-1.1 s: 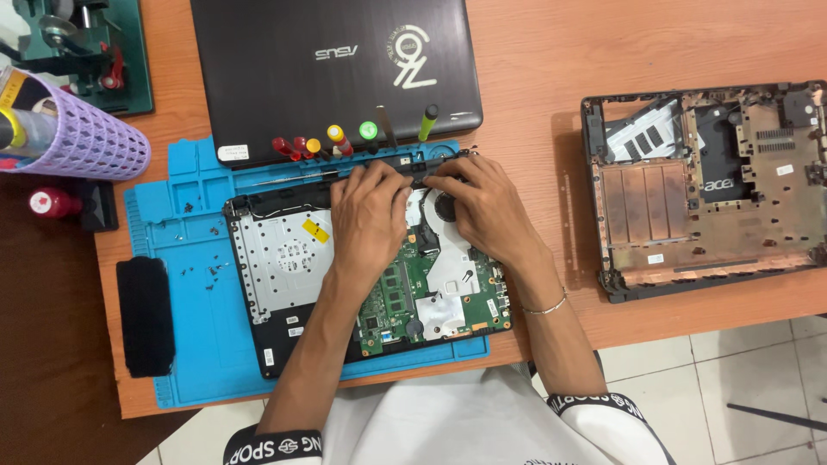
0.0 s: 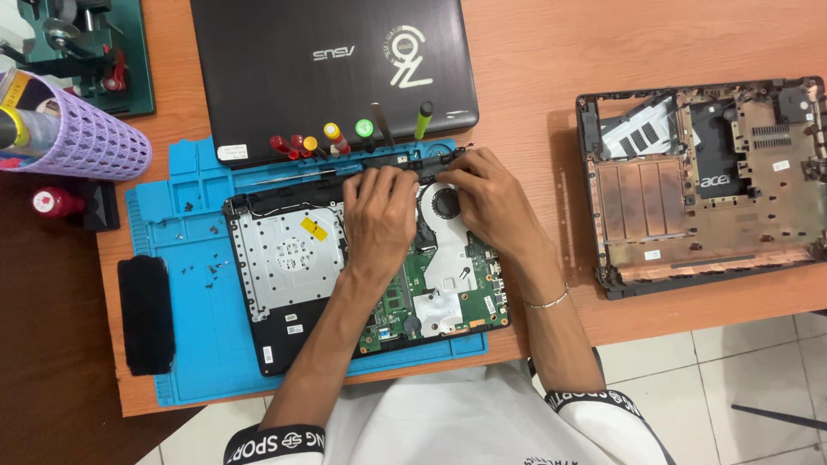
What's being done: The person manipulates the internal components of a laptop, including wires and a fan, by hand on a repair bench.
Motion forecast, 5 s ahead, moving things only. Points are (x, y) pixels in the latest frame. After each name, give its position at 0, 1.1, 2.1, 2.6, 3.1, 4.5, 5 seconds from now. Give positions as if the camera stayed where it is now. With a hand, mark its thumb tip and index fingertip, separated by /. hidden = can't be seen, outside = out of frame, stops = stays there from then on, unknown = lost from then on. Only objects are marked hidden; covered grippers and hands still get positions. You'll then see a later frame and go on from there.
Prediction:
left hand: (416, 187)/(413, 181) (408, 199)/(425, 179) (414, 192)/(412, 178) (410, 195)/(415, 182) (410, 212)/(408, 195) (404, 223)/(404, 213) (408, 226)/(411, 216)
right hand: (461, 188)/(441, 177) (485, 180)/(463, 171) (479, 193)/(450, 173) (478, 192)/(444, 173) (478, 195)/(443, 176) (463, 200)/(424, 184) (463, 201)/(426, 185)

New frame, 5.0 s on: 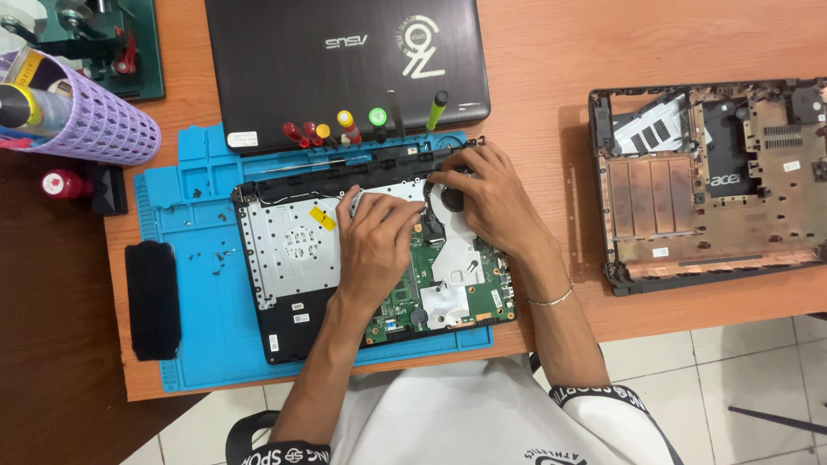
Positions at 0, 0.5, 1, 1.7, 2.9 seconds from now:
left hand: (416, 219)/(419, 209) (417, 226)/(422, 212) (411, 222)/(410, 214) (415, 210)/(408, 210) (419, 191)/(410, 188)

